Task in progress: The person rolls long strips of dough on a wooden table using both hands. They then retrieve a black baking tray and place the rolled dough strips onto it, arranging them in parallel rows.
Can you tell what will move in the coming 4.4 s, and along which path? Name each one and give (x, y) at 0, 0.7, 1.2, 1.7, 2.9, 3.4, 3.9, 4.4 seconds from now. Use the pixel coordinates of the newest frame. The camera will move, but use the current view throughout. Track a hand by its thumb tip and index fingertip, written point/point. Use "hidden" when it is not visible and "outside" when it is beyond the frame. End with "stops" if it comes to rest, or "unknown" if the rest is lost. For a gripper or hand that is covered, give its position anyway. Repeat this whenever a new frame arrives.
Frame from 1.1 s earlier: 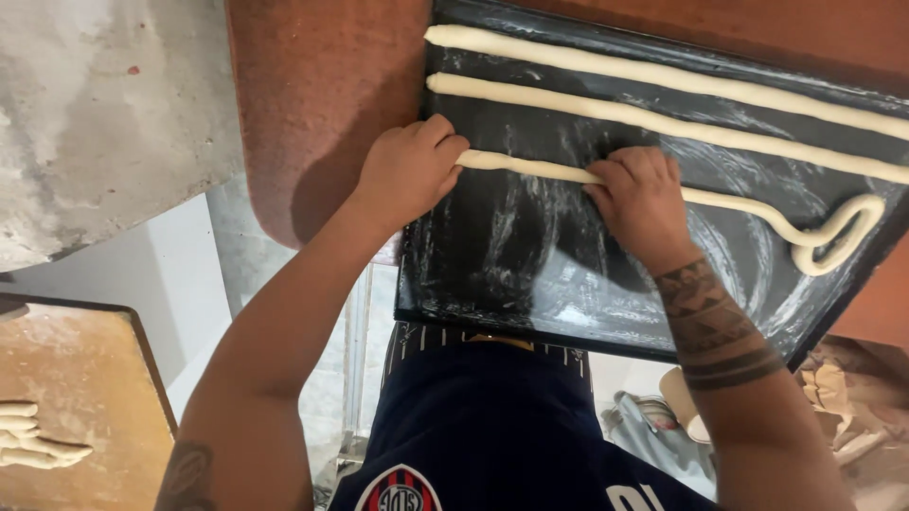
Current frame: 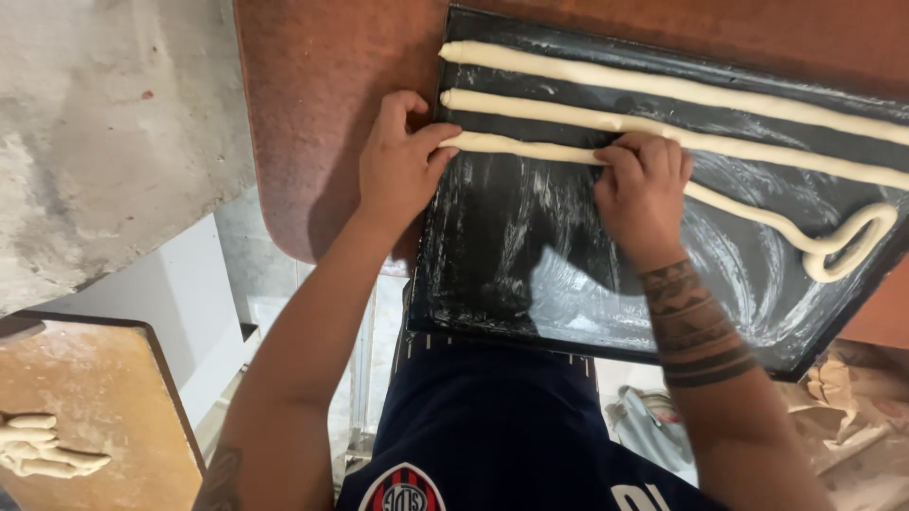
long dough strip with a curled end: (689, 189) (701, 192) (707, 202) (761, 218) (732, 186) (746, 189) (756, 201) (756, 201)
left hand: (452, 150)/(453, 131) (507, 193)/(505, 149) (683, 192)/(703, 183) (674, 200)/(686, 196) (638, 168)/(648, 164) (665, 213)/(685, 177) (638, 305)/(625, 295) (787, 383)/(760, 388)
right hand: (606, 167)/(601, 155) (663, 222)/(690, 195) (862, 250)/(875, 204) outside (748, 198)/(760, 173) (694, 211)/(713, 173) (731, 379)/(741, 373) (849, 503)/(882, 485)

